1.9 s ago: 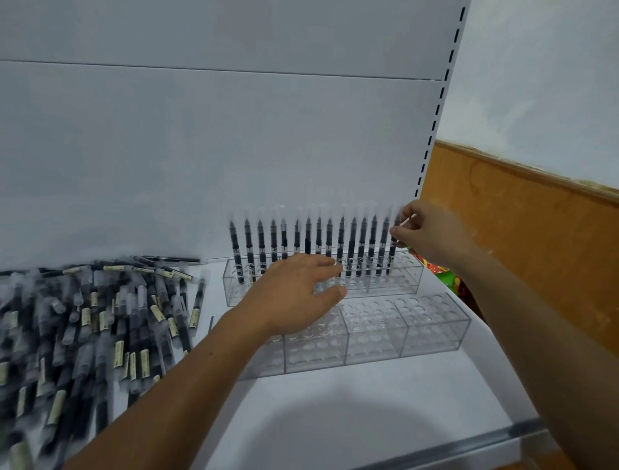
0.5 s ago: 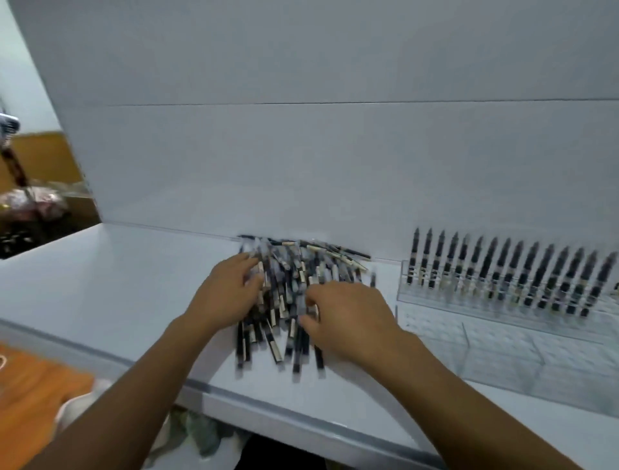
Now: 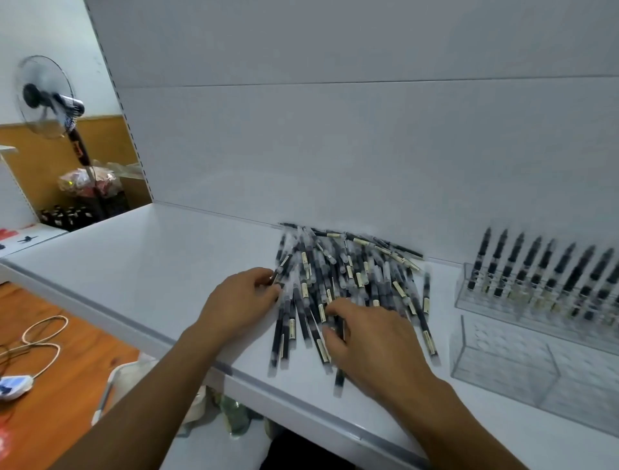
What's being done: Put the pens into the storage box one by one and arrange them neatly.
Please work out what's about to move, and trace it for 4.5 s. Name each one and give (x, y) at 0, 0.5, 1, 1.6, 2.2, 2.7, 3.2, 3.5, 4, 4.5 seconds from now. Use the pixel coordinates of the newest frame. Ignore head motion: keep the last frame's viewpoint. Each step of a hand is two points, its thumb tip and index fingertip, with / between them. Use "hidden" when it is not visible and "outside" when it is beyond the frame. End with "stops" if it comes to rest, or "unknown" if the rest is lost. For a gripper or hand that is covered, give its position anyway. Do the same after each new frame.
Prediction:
black pen with clear cap: hidden (346, 300) (349, 274) (349, 265) (350, 265) (399, 238) outside outside outside outside
black pen with clear cap: (280, 270) (281, 269) (258, 271) (290, 297) (308, 293) (340, 234) (596, 206) outside outside outside
black pen with clear cap: hidden hidden hidden hidden hidden (332, 275) (588, 239) outside outside outside
left hand: (277, 283)/(275, 272) (265, 283)/(265, 290) (236, 284)/(246, 284) (295, 313)/(260, 323) (294, 302)/(271, 315) (343, 251)/(345, 262) (588, 228)/(613, 243) outside outside outside
right hand: (319, 315)/(321, 302) (355, 292)/(347, 283) (350, 281)/(348, 265) (342, 294)/(341, 290) (343, 293)/(343, 289) (383, 271)/(387, 259) outside outside outside outside

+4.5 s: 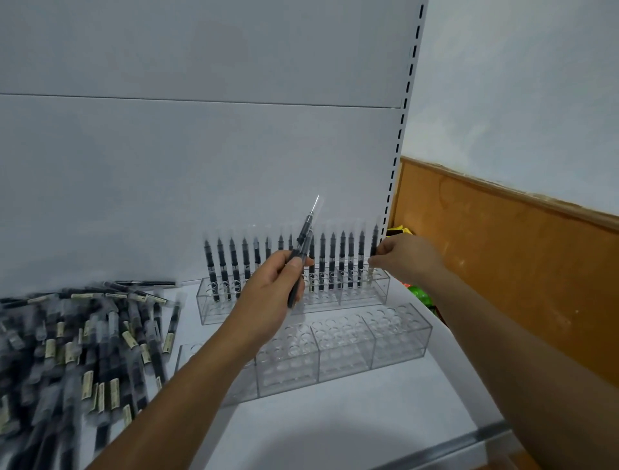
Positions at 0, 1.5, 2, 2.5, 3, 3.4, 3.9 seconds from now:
black pen with clear cap: (305, 231) (216, 250) (212, 279) stops
black pen with clear cap: (299, 266) (177, 262) (170, 269) (206, 265) (227, 251) (223, 278) hidden
left hand: (296, 255)/(315, 262) (179, 275)/(198, 278) (169, 282)/(188, 284) (200, 294)/(210, 284) (214, 334)/(206, 291) (216, 335)/(206, 290) (80, 319)/(91, 296)
right hand: (370, 256)/(385, 263) (211, 235)/(216, 239) (205, 272)/(211, 272) (211, 234)/(211, 238) (220, 225)/(223, 228) (212, 261)/(226, 268) (148, 292)/(166, 291)

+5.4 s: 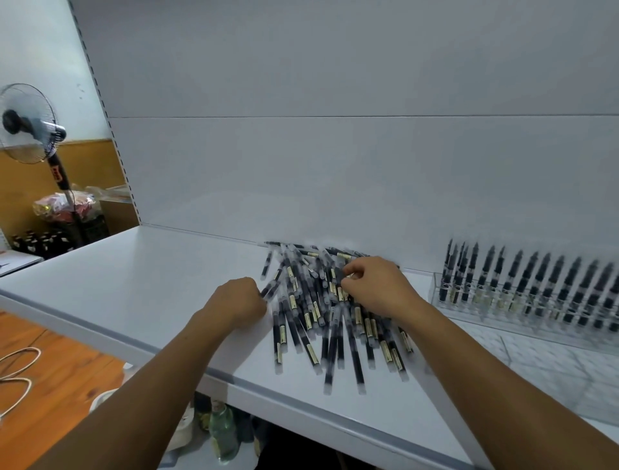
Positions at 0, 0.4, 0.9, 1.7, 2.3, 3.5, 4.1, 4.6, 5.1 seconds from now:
black pen with clear cap: (339, 278) (342, 271) (382, 235) (502, 243) (478, 273) (495, 270) stops
black pen with clear cap: (268, 289) (272, 284) (328, 250) (442, 247) (454, 251) (511, 250) (493, 268) (496, 269) (498, 270)
black pen with clear cap: (272, 293) (268, 289) (325, 258) (431, 254) (442, 257) (456, 254) (462, 256) (499, 259) (535, 255)
left hand: (255, 299)/(254, 307) (266, 292)/(269, 298) (323, 263)/(332, 263) (430, 268)/(430, 251) (437, 277)/(438, 260) (444, 272)/(446, 258) (446, 273)/(451, 258) (476, 274)/(480, 259) (516, 312)/(499, 279)
right hand: (347, 277)/(338, 271) (350, 272)/(340, 265) (384, 256)/(383, 248) (492, 249)/(490, 249) (471, 265)/(476, 271) (504, 241)/(512, 258) (487, 254)/(499, 266) (496, 267)/(490, 272) (552, 239)/(545, 249)

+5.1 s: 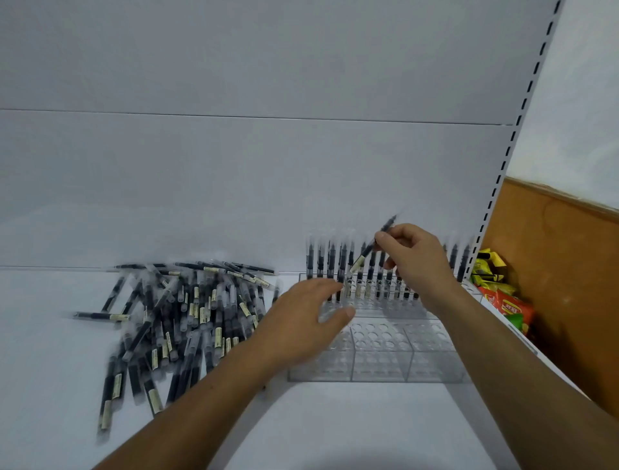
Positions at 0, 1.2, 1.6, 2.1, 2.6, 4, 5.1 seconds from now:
black pen with clear cap: hidden hidden (197, 384) (200, 369) (190, 358) (187, 360) (234, 320)
black pen with clear cap: hidden hidden hidden hidden hidden (110, 391) (194, 294)
black pen with clear cap: hidden hidden hidden hidden hidden (96, 389) (181, 293)
left hand: (355, 305)/(345, 273) (267, 293)/(265, 275) (140, 372)/(124, 342) (128, 371)/(102, 349) (143, 368)/(105, 349) (118, 384)/(86, 402) (195, 297)/(202, 306)
right hand: (380, 231)/(377, 240) (298, 277)/(302, 282) (171, 405)/(205, 389) (219, 394)/(224, 413) (213, 393)/(216, 401) (213, 395)/(216, 405) (242, 364)/(240, 375)

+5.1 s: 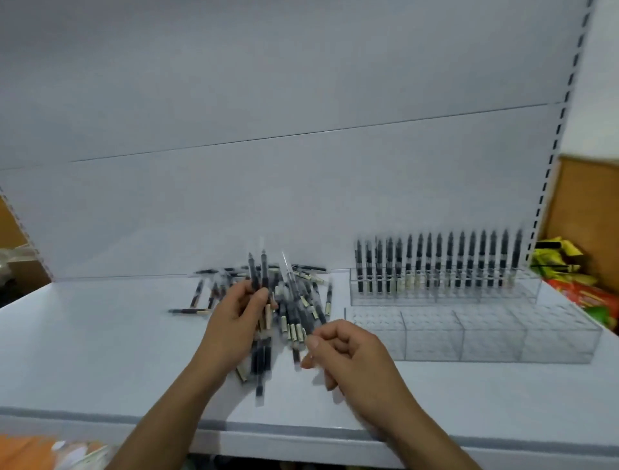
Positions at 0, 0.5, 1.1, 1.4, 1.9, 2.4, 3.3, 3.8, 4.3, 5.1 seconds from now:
black pen with clear cap: (299, 300) (447, 230) (420, 222) (418, 236) (410, 256) (411, 256) (413, 256) (413, 256) (413, 256) hidden
black pen with clear cap: (265, 283) (379, 228) (384, 237) (393, 239) (397, 243) (410, 245) (424, 255) stops
black pen with clear cap: (255, 282) (364, 227) (373, 236) (381, 238) (385, 240) (396, 245) (397, 246) (399, 246) (400, 248) (436, 227)
left hand: (266, 285)/(272, 293) (376, 232)/(385, 235) (382, 242)/(390, 242) (388, 245)/(396, 247) (392, 247)/(401, 248) (400, 252)/(408, 251) (401, 257)/(406, 250) (402, 257)/(407, 252) (404, 259)/(408, 254) (422, 272)/(414, 256)
right hand: (308, 335)/(307, 344) (442, 263)/(440, 255) (413, 231)/(412, 235) (412, 239)/(416, 237) (408, 249)/(411, 252) (415, 233)/(412, 240) (426, 241)/(431, 245) (415, 237)/(422, 242) (420, 241)/(426, 247) (442, 212)/(440, 217)

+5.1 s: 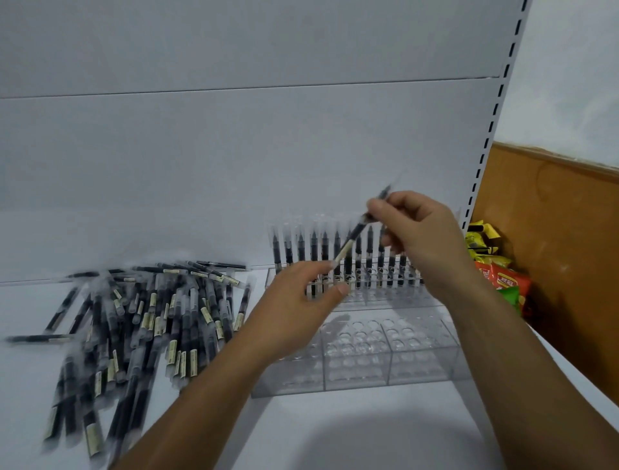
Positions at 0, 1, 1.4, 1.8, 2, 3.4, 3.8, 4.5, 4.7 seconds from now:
black pen with clear cap: (364, 222) (359, 262) (360, 260) hidden hidden hidden hidden hidden hidden
black pen with clear cap: hidden hidden hidden hidden (99, 420) (90, 424) (97, 420) (212, 285) (316, 248)
pair of black pens: hidden hidden hidden hidden hidden (58, 374) (40, 376) (168, 287) (251, 262)
left hand: (347, 280)/(340, 257) (358, 298)/(342, 266) (346, 278)/(341, 262) (219, 246)/(233, 234) (70, 295)/(86, 281) (85, 367)/(28, 402) (43, 367)/(33, 390) (179, 269)/(193, 279) (261, 245)/(272, 256)
right hand: (371, 204)/(369, 209) (353, 246)/(364, 252) (354, 252)/(366, 254) (296, 267)/(302, 264) (146, 365)/(158, 353) outside (101, 457)/(84, 457) (206, 345)/(210, 305) (308, 287)/(313, 263)

